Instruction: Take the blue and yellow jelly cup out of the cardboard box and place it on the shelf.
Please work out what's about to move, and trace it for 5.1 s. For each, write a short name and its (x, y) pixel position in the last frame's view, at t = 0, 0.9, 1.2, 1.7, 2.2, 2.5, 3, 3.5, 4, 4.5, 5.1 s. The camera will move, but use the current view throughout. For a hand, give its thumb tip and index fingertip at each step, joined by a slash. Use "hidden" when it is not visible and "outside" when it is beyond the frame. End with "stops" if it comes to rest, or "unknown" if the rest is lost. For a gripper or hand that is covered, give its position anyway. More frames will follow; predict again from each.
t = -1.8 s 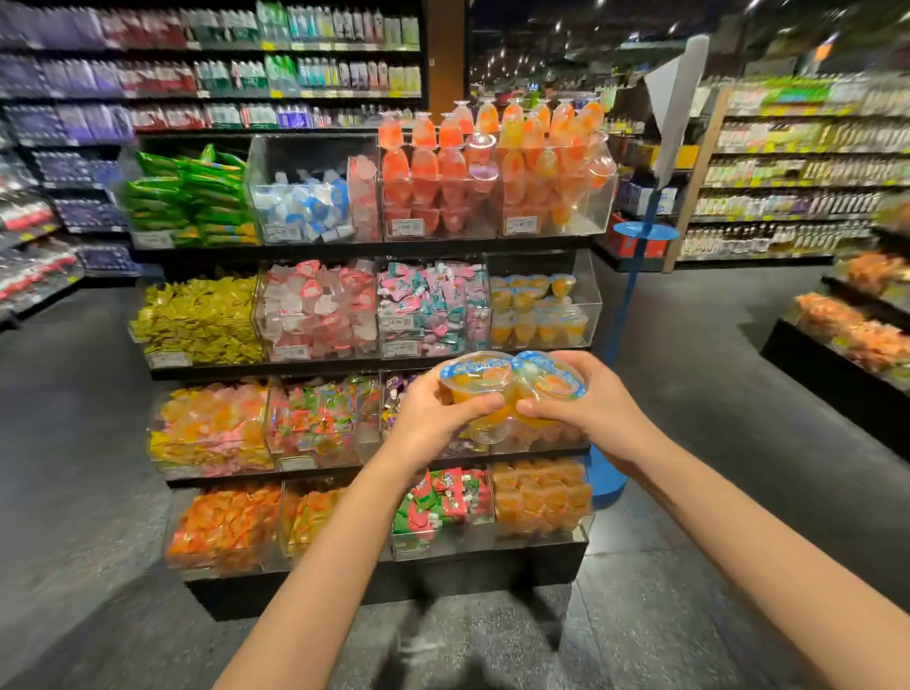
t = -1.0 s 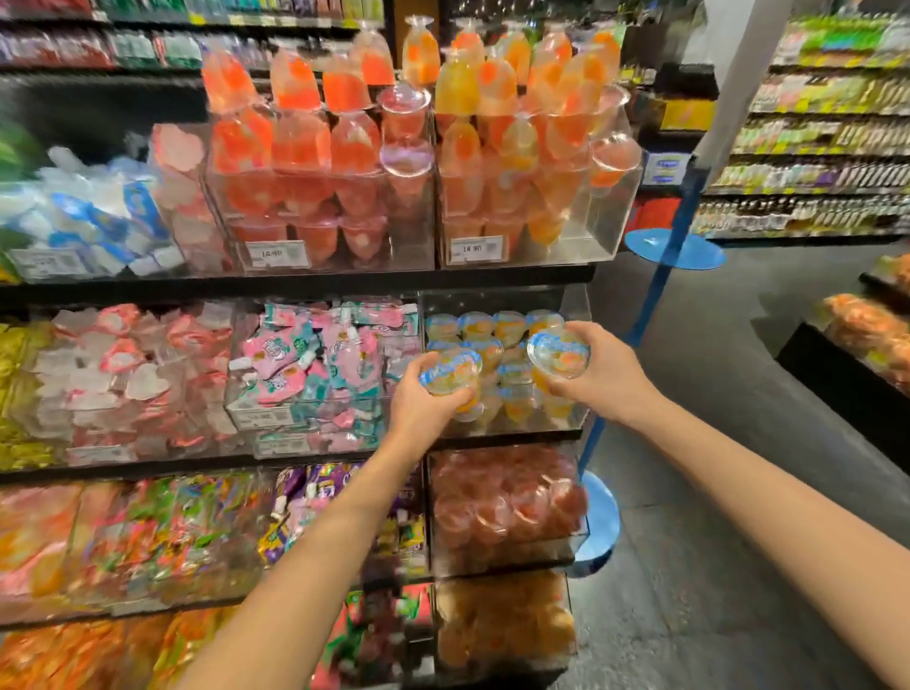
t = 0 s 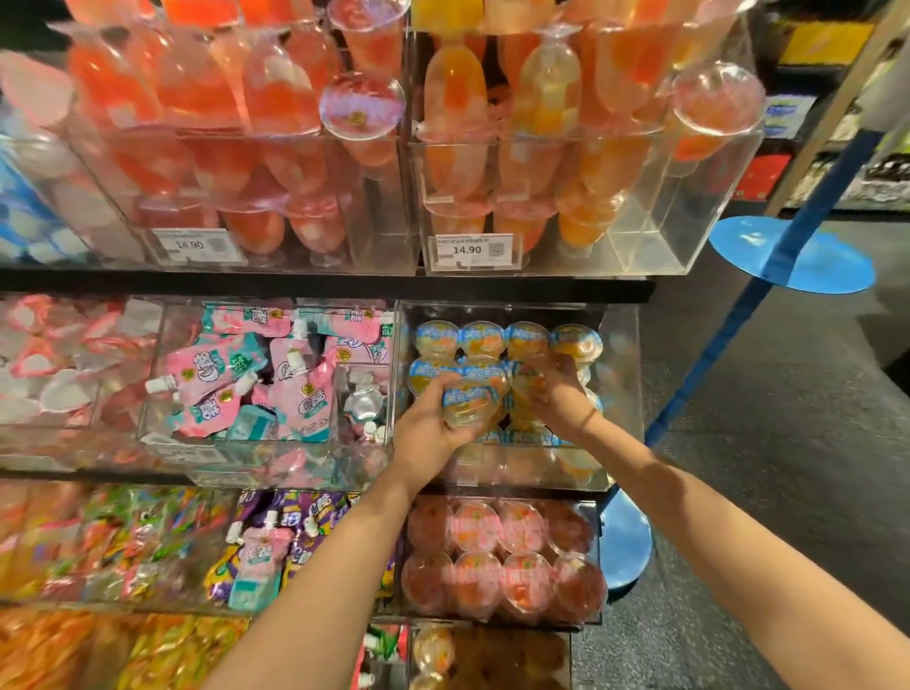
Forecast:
blue and yellow jelly cup: (469, 403) (479, 405) (529, 394) (596, 384) (577, 386) (574, 392) hidden hidden hidden hidden hidden
left hand: (484, 425)/(461, 379) (485, 441)/(460, 365) (487, 430)/(469, 373) (519, 403)/(511, 361) (513, 410)/(513, 373) (514, 414)/(511, 376) (496, 426)/(498, 399) outside unknown
right hand: (530, 398)/(521, 359) (472, 439)/(474, 364) (513, 430)/(524, 364) (587, 410)/(601, 356) (587, 398)/(571, 356) (587, 388)/(561, 347) (569, 386)/(559, 384) outside unknown

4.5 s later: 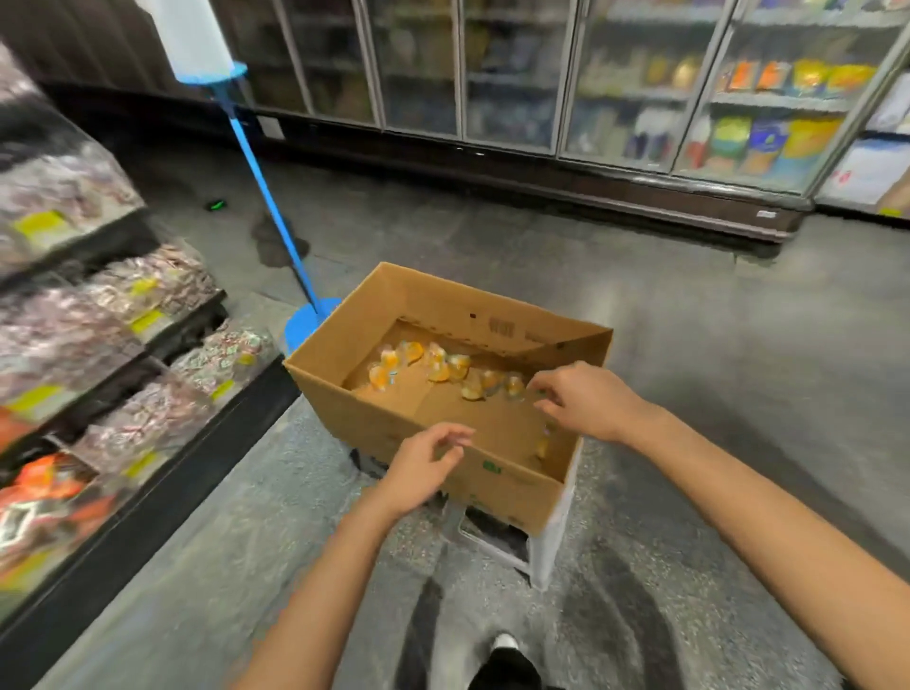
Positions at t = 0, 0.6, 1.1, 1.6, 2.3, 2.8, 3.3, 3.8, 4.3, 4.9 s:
blue and yellow jelly cup: (472, 390) (472, 390) (472, 390) (464, 403) (429, 381) (447, 356) (611, 281) hidden hidden hidden
blue and yellow jelly cup: (491, 380) (491, 380) (491, 380) (491, 380) (480, 383) (492, 389) (671, 311) hidden hidden hidden
left hand: (462, 449)/(477, 434) (421, 376)/(430, 369) (423, 383)/(431, 378) (426, 398)/(429, 379) (436, 396)/(421, 374) (459, 371)/(449, 349) (604, 318)/(631, 263) unknown
right hand: (533, 395)/(524, 383) (516, 412)/(510, 404) (473, 394)/(478, 375) (470, 414)/(471, 389) (463, 383)/(488, 375) (486, 368)/(506, 374) (619, 305)/(680, 278) unknown

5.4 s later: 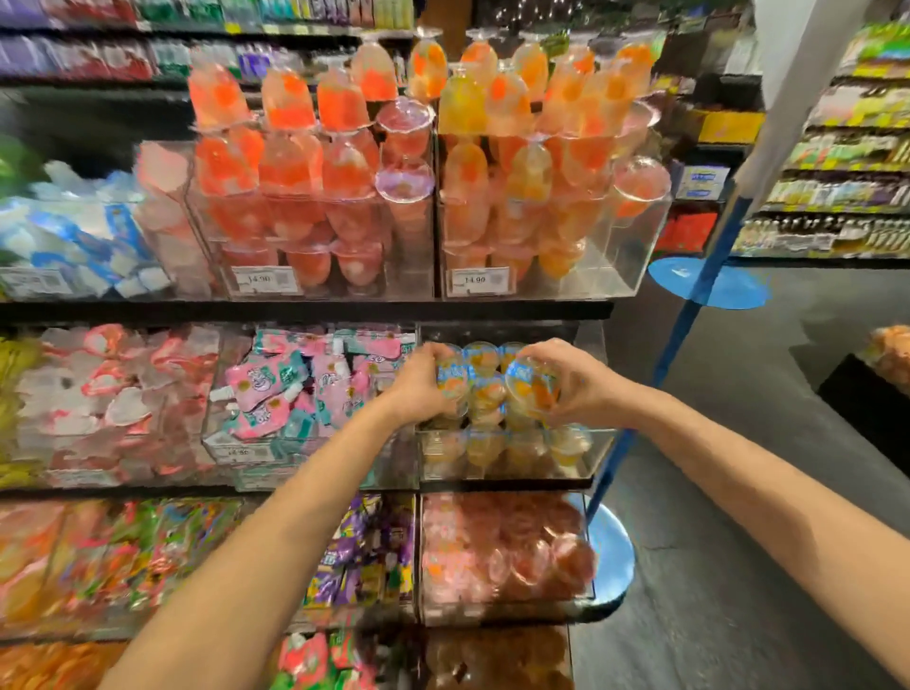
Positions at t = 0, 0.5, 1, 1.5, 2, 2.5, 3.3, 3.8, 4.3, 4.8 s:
blue and yellow jelly cup: (452, 381) (459, 404) (456, 415) (456, 415) (456, 415) (456, 415) hidden hidden hidden hidden
blue and yellow jelly cup: (530, 384) (500, 391) (488, 408) (493, 414) (493, 414) (493, 414) hidden hidden hidden hidden
left hand: (458, 408)/(445, 358) (454, 419)/(457, 382) (468, 462)/(454, 381) (476, 446)/(452, 377) (465, 477)/(452, 402) outside/(160, 672) unknown
right hand: (540, 421)/(523, 362) (505, 399)/(490, 360) (494, 442)/(477, 385) (485, 434)/(477, 391) (475, 448)/(477, 390) (157, 683)/(135, 686) unknown

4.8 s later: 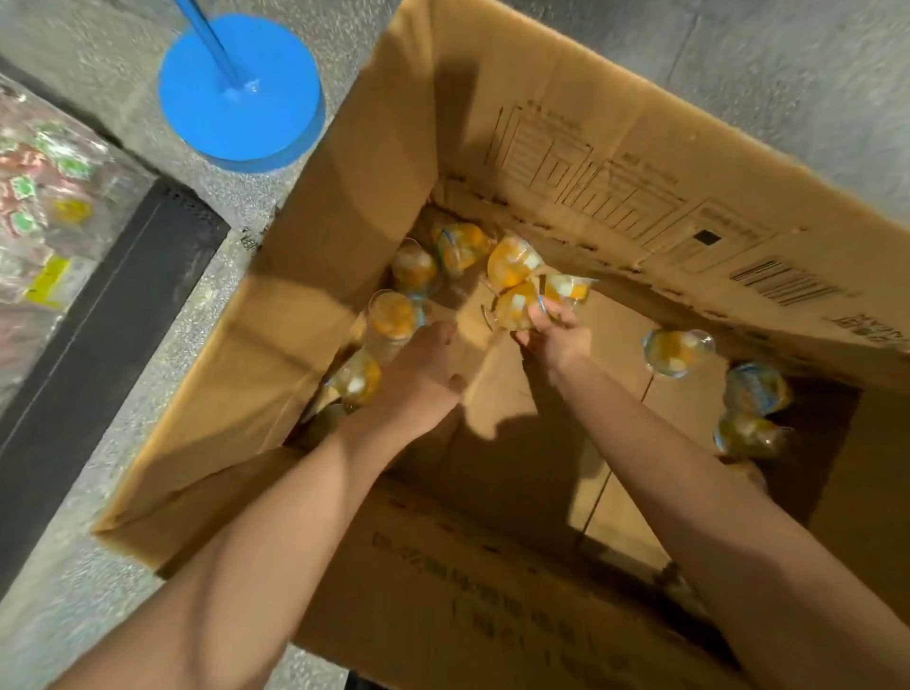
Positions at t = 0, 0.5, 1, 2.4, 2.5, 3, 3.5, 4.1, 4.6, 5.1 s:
blue and yellow jelly cup: (518, 306) (460, 350) (490, 328) hidden hidden hidden hidden hidden hidden hidden
left hand: (461, 371)/(455, 324) (472, 396)/(451, 320) (511, 382)/(484, 292) unknown
right hand: (526, 312)/(532, 304) (557, 314)/(580, 296) (542, 332)/(583, 299) unknown

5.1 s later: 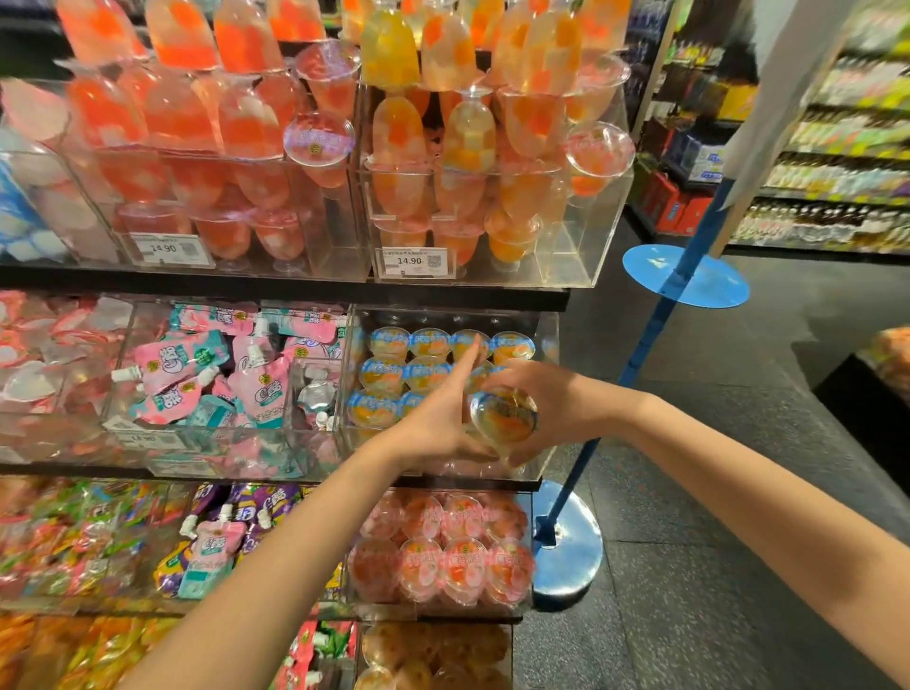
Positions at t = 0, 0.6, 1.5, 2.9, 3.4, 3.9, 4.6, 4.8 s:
blue and yellow jelly cup: (502, 415) (522, 408) (533, 417) stops
left hand: (502, 454)/(477, 336) (484, 471)/(462, 394) (191, 677)/(207, 601) unknown
right hand: (497, 461)/(474, 390) (530, 441)/(503, 379) (229, 565)/(223, 534) unknown

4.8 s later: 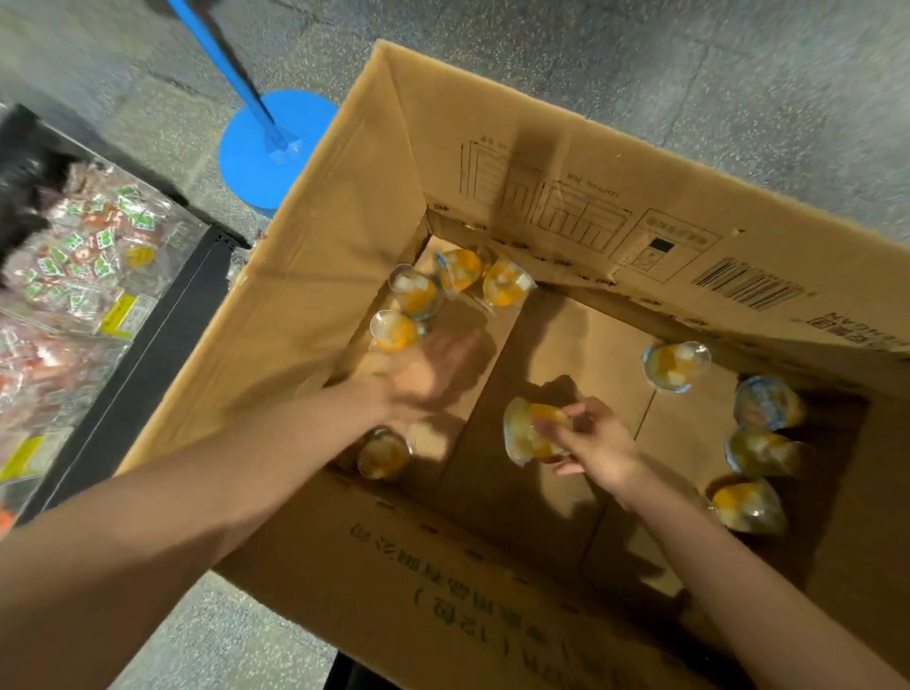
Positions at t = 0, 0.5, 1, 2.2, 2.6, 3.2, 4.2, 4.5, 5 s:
blue and yellow jelly cup: (536, 431) (591, 433) hidden hidden hidden hidden hidden hidden hidden
blue and yellow jelly cup: (395, 330) (388, 336) (646, 437) hidden hidden hidden hidden hidden hidden
left hand: (470, 374)/(471, 324) (408, 349)/(410, 339) (642, 471)/(649, 402) unknown
right hand: (535, 423)/(554, 417) (594, 440)/(592, 422) outside/(879, 527) unknown

